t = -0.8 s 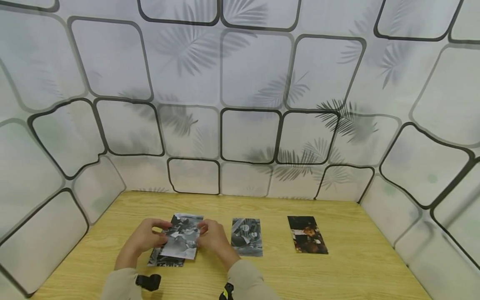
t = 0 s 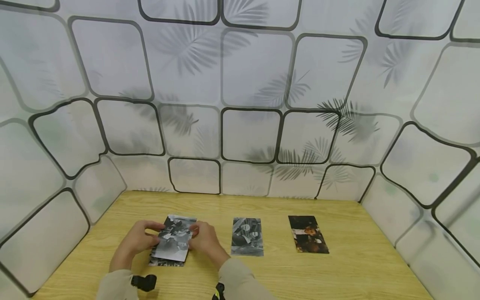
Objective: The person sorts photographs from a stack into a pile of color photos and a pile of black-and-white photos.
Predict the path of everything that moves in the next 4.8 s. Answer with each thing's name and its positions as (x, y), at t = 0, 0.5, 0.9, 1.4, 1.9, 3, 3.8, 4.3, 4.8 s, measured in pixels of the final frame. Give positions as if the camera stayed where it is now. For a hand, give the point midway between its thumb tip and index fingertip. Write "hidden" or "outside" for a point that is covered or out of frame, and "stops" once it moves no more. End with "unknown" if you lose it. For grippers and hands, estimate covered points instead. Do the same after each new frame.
left hand: (162, 233) (160, 236) (160, 239) (160, 240) (159, 242) (170, 233) (196, 230) (210, 226) (224, 226)
right hand: (189, 237) (188, 238) (187, 239) (188, 240) (189, 241) (195, 238) (216, 231) (231, 226) (243, 224)

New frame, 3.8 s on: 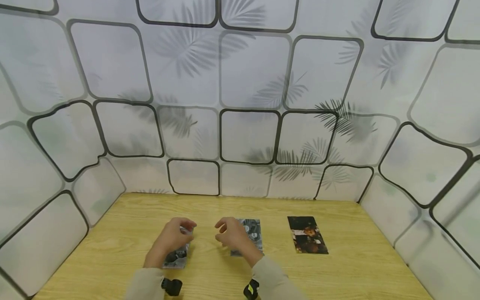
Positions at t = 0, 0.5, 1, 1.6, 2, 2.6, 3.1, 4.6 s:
black-and-white photo of two people: (247, 238) (247, 238) (247, 238) (246, 237) (246, 237) (245, 236) (244, 237) (228, 239)
left hand: (196, 231) (209, 228) (223, 227) (233, 230) (237, 230) (236, 232) (234, 231) (218, 234)
right hand: (215, 232) (230, 227) (243, 225) (252, 225) (254, 226) (256, 228) (254, 229) (240, 232)

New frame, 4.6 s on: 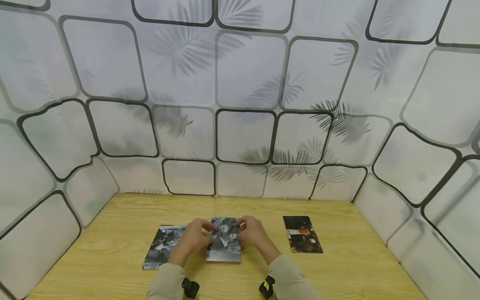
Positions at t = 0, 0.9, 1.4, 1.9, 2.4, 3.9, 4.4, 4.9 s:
black-and-white photo of two people: (224, 239) (213, 243) (207, 242) (201, 242) (195, 241) (177, 241) (172, 242) (169, 243)
left hand: (214, 234) (202, 238) (197, 236) (191, 236) (186, 236) (167, 234) (162, 235) (159, 235)
right hand: (236, 232) (225, 234) (221, 234) (215, 233) (210, 233) (193, 233) (188, 234) (185, 234)

